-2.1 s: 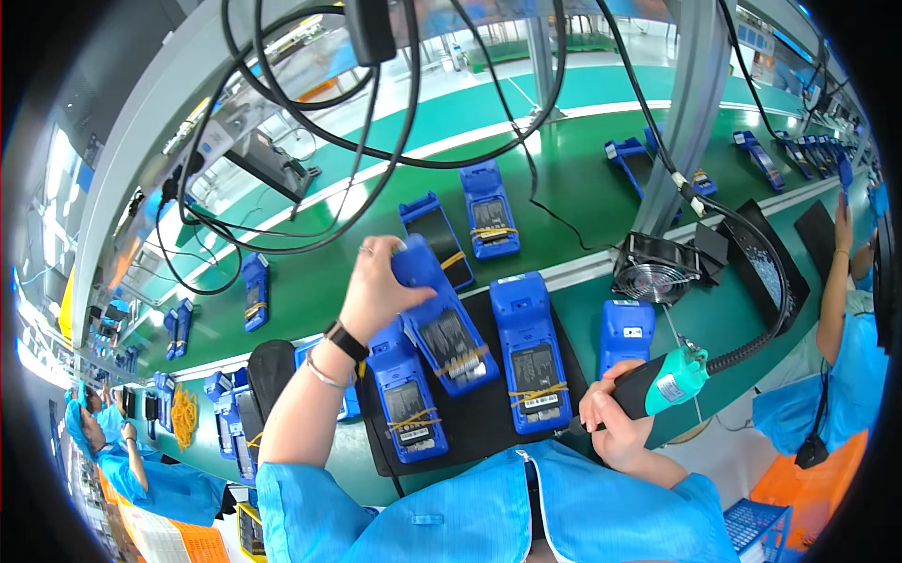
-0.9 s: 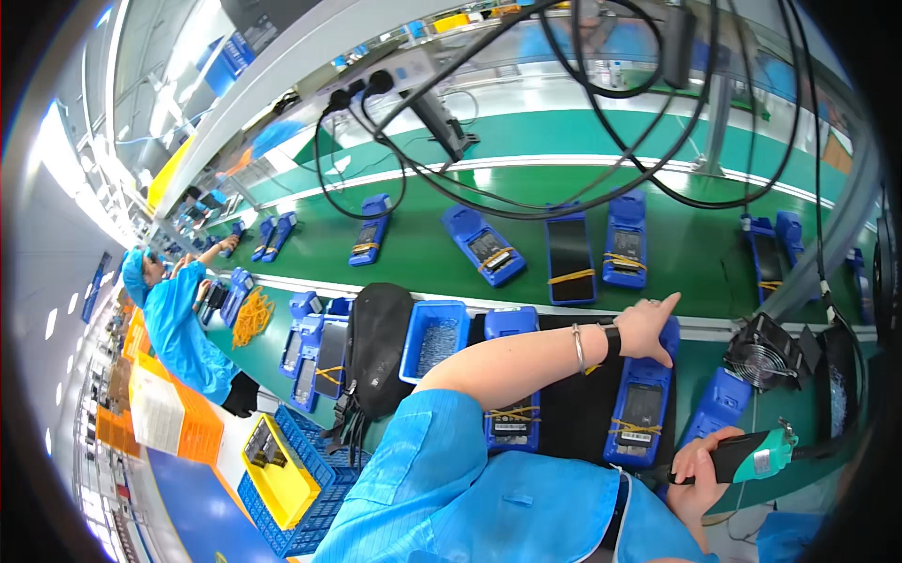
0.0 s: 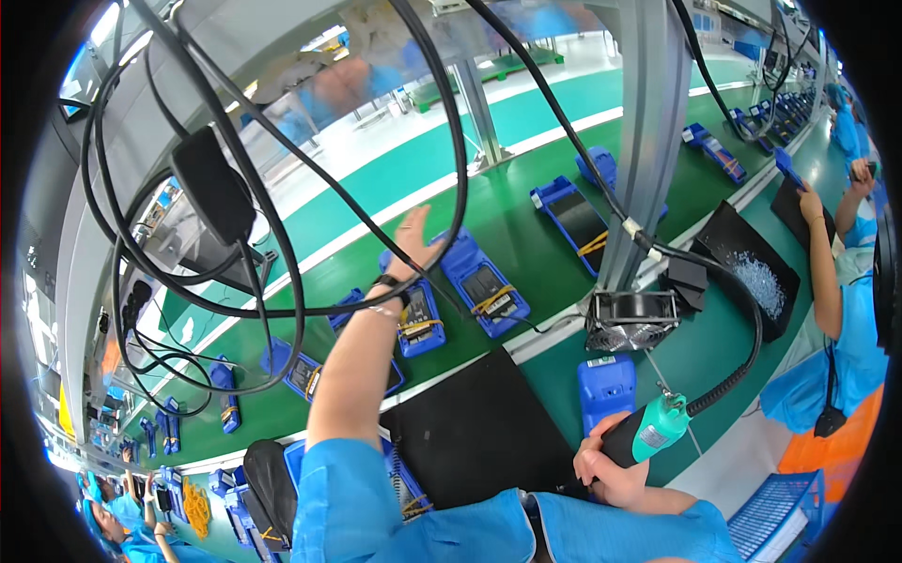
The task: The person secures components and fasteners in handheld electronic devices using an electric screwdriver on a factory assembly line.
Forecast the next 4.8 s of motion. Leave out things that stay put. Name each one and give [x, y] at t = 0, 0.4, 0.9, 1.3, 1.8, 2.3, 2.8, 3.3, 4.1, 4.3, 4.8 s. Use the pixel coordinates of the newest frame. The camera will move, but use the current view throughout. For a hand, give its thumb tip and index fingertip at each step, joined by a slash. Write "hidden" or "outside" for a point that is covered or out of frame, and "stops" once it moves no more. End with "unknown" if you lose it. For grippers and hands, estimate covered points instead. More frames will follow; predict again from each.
green and black electric screwdriver: [643, 432] [637, 436] [635, 435] [664, 446] [650, 469] [613, 442] [597, 450] [603, 448] [625, 468] [622, 476] [621, 488]
blue handheld terminal with rubber band: [361, 338] [363, 346] [360, 349] [387, 392] [490, 435] stops
left hand: [443, 241]/[421, 207] [380, 320]/[348, 289] [375, 321]/[325, 295] [373, 353]/[367, 337] [470, 463]/[435, 429] [530, 505]/[524, 476] stops
right hand: [583, 456]/[598, 428] [577, 465]/[591, 435] [578, 459]/[591, 432] [599, 470]/[613, 439] [584, 471]/[603, 443] [544, 437]/[553, 412] [533, 442]/[536, 427] [533, 441]/[538, 434] [572, 467]/[584, 441] [563, 476]/[572, 456] [556, 478]/[561, 469]

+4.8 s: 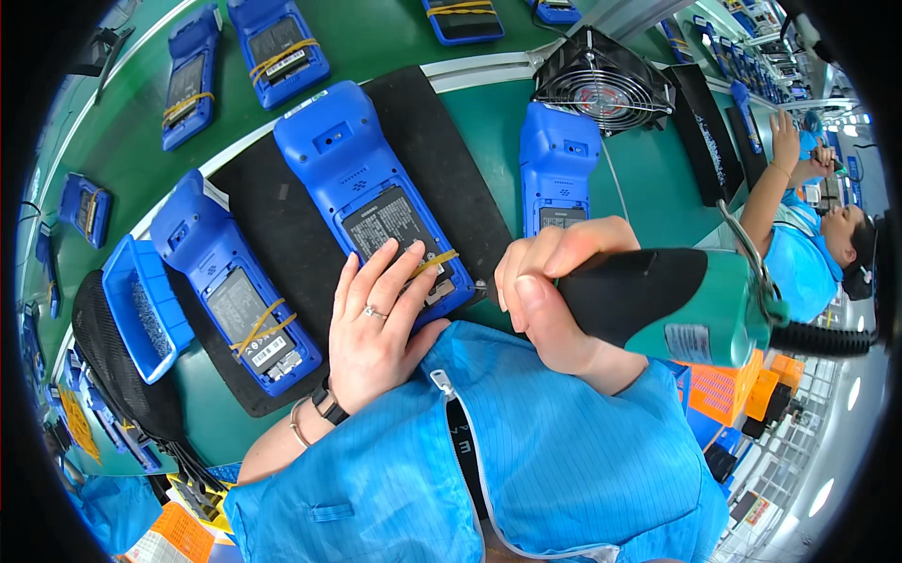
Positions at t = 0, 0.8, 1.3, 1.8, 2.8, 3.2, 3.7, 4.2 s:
green and black electric screwdriver: [660, 304] [672, 275] [675, 274] [544, 243] [540, 267] [546, 270] [544, 265] [545, 258]
blue handheld terminal with rubber band: [375, 208] [375, 208] [366, 201] [355, 198] [352, 210] stops
right hand: [517, 277]/[549, 255] [551, 265]/[578, 216] [517, 257]/[551, 181] [382, 254]/[383, 191] [389, 265]/[393, 203] [391, 266]/[402, 204] [387, 269]/[386, 203] [389, 263]/[397, 194]

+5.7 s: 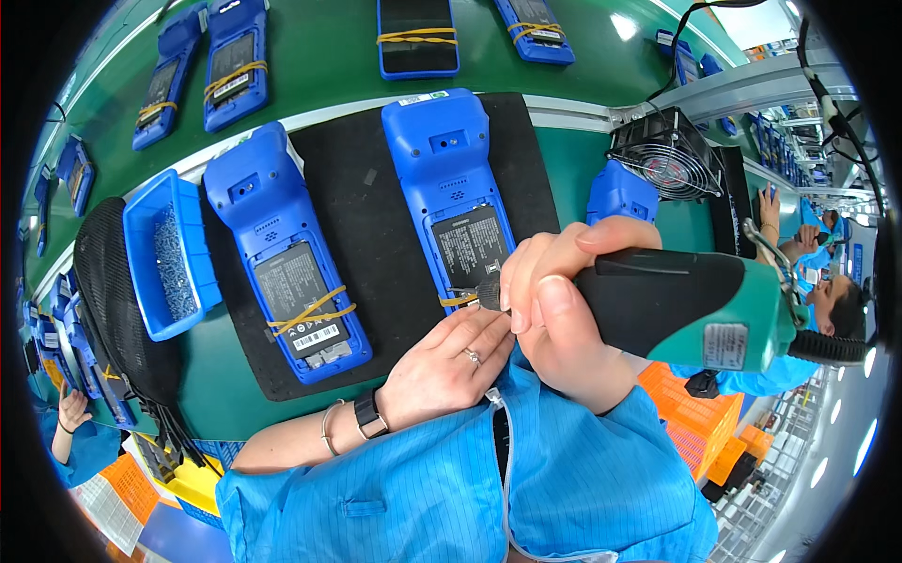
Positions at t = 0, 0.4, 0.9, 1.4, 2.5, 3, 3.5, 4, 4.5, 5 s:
green and black electric screwdriver: [676, 308] [663, 301] [648, 325] [649, 324] [675, 380] [672, 375] [668, 353] [668, 338] [667, 326] [668, 313]
left hand: [481, 364]/[507, 334] [483, 365]/[506, 335] [481, 369]/[507, 340] [481, 370]/[504, 345] [437, 318]/[465, 291] [441, 320]/[469, 298] [443, 316]/[468, 299] [447, 318]/[470, 302] stops
right hand: [535, 281]/[575, 219] [521, 279]/[561, 219] [492, 291]/[527, 253] [503, 279]/[531, 262] [560, 357]/[610, 319] [551, 361]/[600, 318] [552, 347]/[592, 298] [556, 333]/[591, 287] [562, 320]/[593, 271] [569, 312]/[594, 264]

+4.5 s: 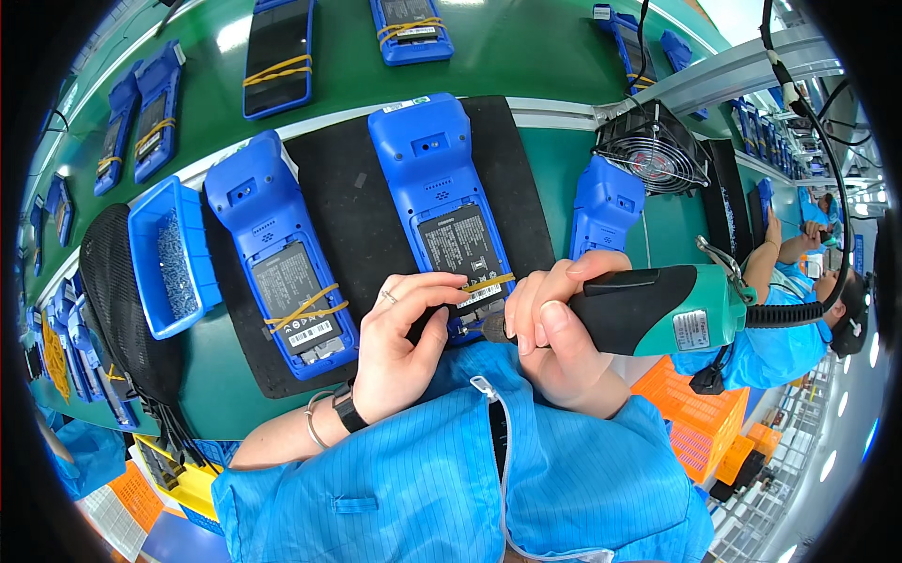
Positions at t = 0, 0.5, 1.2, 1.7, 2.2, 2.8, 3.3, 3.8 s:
green and black electric screwdriver: [650, 310] [649, 297] [686, 317] [679, 323] [664, 317] [650, 302] [646, 289] [645, 283]
left hand: [438, 315]/[461, 299] [440, 316]/[463, 300] [434, 311]/[457, 293] [420, 305]/[438, 278] [427, 307]/[445, 283] [430, 311]/[450, 287] unknown
right hand: [543, 308]/[571, 258] [550, 299]/[573, 252] [596, 313]/[627, 253] [570, 317]/[610, 257] [549, 322]/[578, 265] [538, 306]/[568, 257] [551, 293]/[571, 243] [555, 285]/[571, 237]

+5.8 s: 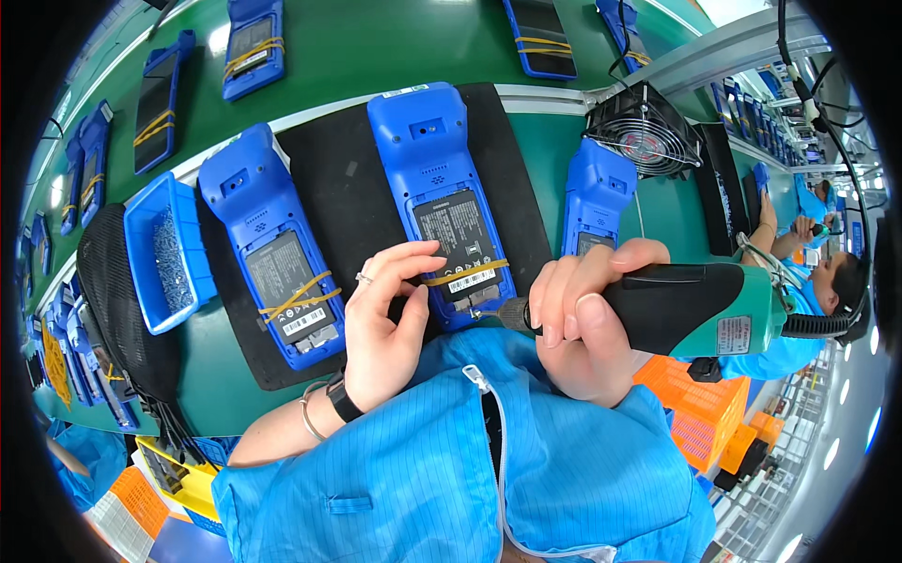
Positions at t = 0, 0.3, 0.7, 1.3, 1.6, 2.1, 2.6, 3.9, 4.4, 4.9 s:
green and black electric screwdriver: [679, 310] [672, 316] [664, 307] [656, 319] [624, 299] [624, 294] [662, 315] [683, 320] [669, 314] [723, 330]
left hand: [420, 296]/[439, 267] [419, 298]/[440, 266] [421, 298]/[436, 259] [423, 299]/[439, 264] [425, 302]/[447, 277] [445, 312]/[461, 286] [454, 327]/[460, 242] [451, 323]/[441, 231] [451, 318]/[439, 225] [399, 165]/[328, 81]
right hand: [587, 307]/[618, 244] [573, 318]/[605, 250] [555, 307]/[590, 247] [552, 321]/[585, 268] [522, 301]/[547, 257] [521, 295]/[546, 253] [574, 304]/[602, 268] [591, 289]/[626, 255] [572, 282]/[603, 259] [654, 306]/[688, 268]

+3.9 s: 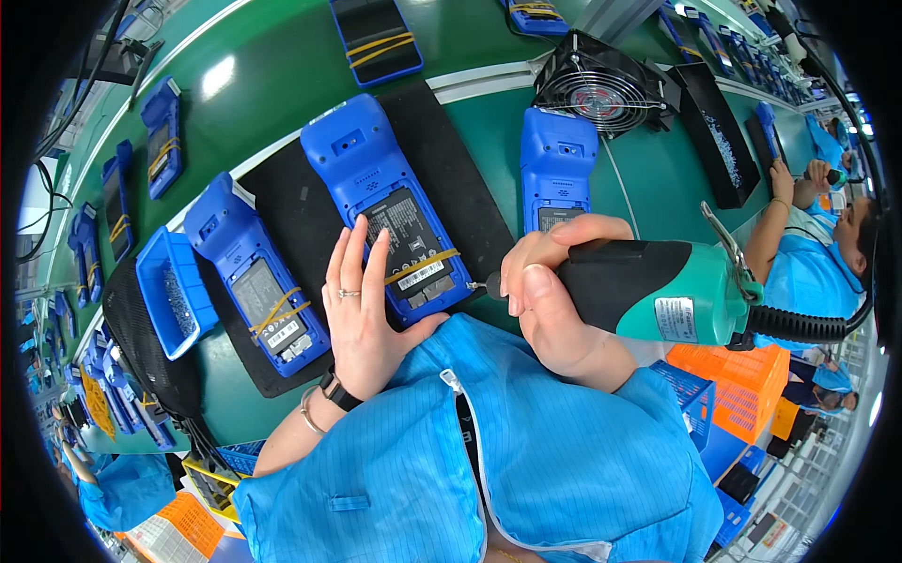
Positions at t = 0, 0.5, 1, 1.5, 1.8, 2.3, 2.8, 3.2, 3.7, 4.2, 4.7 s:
green and black electric screwdriver: [644, 291] [628, 285] [694, 300] [684, 279] [663, 247] [645, 213] [661, 237] [644, 233] [581, 166] [593, 183] [662, 273]
blue handheld terminal with rubber band: [386, 210] [386, 210] [386, 210] [363, 179] [245, 102] [180, 110] stops
blue handheld terminal with rubber band: [375, 37] [375, 37] [375, 37] [375, 37] [375, 37] [375, 37] [324, 87] [376, 168] stops
blue handheld terminal with rubber band: [117, 203] [117, 203] [117, 203] [117, 203] [117, 203] [117, 203] [117, 203] [117, 203] [94, 233] [70, 270] [132, 395]
left hand: [427, 319]/[385, 233] [424, 314]/[381, 229] [346, 179]/[268, 122] [329, 154]/[257, 86] [213, 92]/[174, 73] [361, 40]/[297, 7] [350, 86]/[327, 60] [338, 204]/[304, 139] [123, 233]/[90, 244] [89, 284]/[80, 286] [155, 398]/[186, 332]
right hand: [525, 269]/[554, 224] [506, 264]/[527, 233] [591, 279]/[629, 225] [582, 264]/[619, 226] [568, 241]/[596, 202] [570, 208]/[591, 176] [591, 234]/[609, 194] [562, 233]/[581, 188] [494, 183]/[520, 140] [500, 198]/[522, 155] [569, 287]/[590, 235]

